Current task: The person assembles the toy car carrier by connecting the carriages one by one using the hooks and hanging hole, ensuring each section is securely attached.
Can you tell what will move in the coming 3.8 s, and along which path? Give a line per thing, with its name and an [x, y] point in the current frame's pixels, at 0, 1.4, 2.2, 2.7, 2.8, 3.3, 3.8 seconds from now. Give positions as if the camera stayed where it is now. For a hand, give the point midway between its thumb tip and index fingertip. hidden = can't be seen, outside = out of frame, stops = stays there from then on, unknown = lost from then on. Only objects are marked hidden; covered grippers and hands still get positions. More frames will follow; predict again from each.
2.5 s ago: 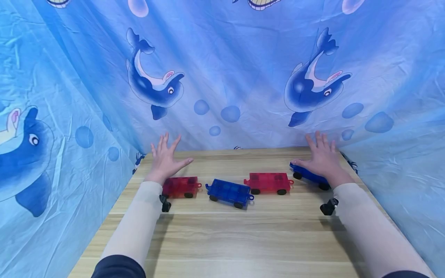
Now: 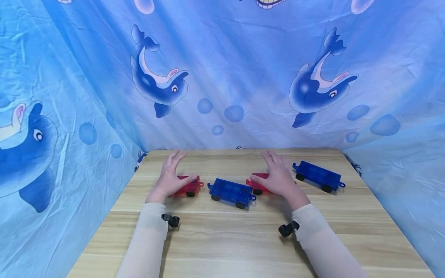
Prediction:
left hand: [186, 165] [191, 181] [189, 186] stops
right hand: [253, 165] [236, 181] [231, 189] [231, 194] stops

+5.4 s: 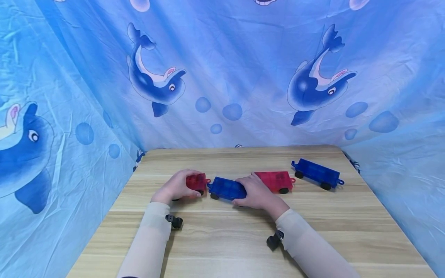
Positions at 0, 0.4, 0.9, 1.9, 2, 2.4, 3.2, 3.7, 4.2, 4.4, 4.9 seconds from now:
red toy carriage: [187, 185] [187, 185] [186, 185] [179, 186] [178, 186] [174, 186] stops
blue toy carriage: hidden [230, 190] [230, 190] [223, 189] [222, 189] [219, 188] stops
left hand: [196, 185] [196, 185] [196, 186] [186, 188] [185, 188] [182, 188] [180, 188] [183, 181] [195, 169] [203, 167] [219, 169]

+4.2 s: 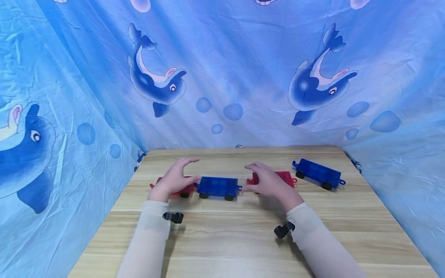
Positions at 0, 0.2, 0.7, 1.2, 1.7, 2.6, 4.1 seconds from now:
left hand: [196, 169] [204, 167] [219, 169] [224, 175] [228, 180] [229, 187] [231, 188]
right hand: [240, 179] [243, 177] [248, 175] [251, 176] [254, 180] [256, 183] [251, 185]

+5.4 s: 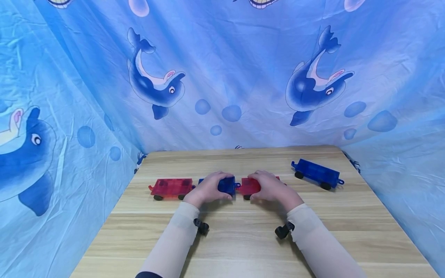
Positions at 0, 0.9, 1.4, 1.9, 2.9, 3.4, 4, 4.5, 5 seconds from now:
red toy carriage: [172, 188] [170, 188] [166, 189] [161, 188] [156, 188] stops
blue toy carriage: [216, 188] [215, 188] [211, 187] [205, 187] [200, 186] stops
red toy carriage: [261, 187] [261, 187] [257, 186] [251, 185] [246, 185] stops
left hand: [229, 187] [227, 189] [223, 188] [216, 187] [211, 187] [212, 186] [213, 173] [219, 166] [236, 169]
right hand: [245, 189] [245, 189] [247, 187] [250, 186] [250, 186] [249, 186] [252, 176] [264, 168] [275, 162]

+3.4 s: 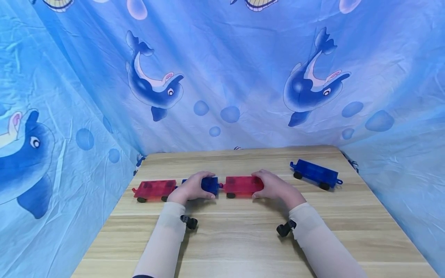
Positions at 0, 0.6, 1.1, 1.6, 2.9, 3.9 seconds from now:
left hand: [211, 187] [212, 174] [218, 168] [235, 170] [249, 188] [247, 188]
right hand: [249, 186] [251, 177] [263, 168] [274, 163] [301, 166] [308, 172]

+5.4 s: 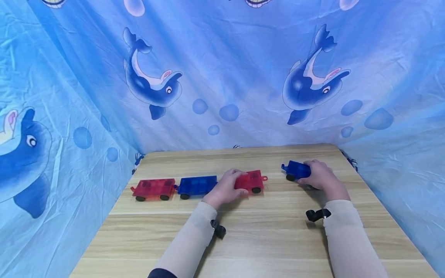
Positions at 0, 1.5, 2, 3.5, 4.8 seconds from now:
red toy carriage: [154, 188] [152, 189] [151, 189] [149, 190] [144, 190]
blue toy carriage: [197, 186] [196, 186] [195, 186] [193, 186] [188, 186]
red toy carriage: [243, 182] [241, 181] [240, 181] [237, 183] [232, 183]
blue toy carriage: [307, 173] [291, 179] [287, 180] [284, 181] [279, 181]
left hand: [244, 184] [242, 182] [241, 182] [239, 183] [233, 184]
right hand: [300, 172] [283, 179] [278, 181] [275, 182] [270, 182]

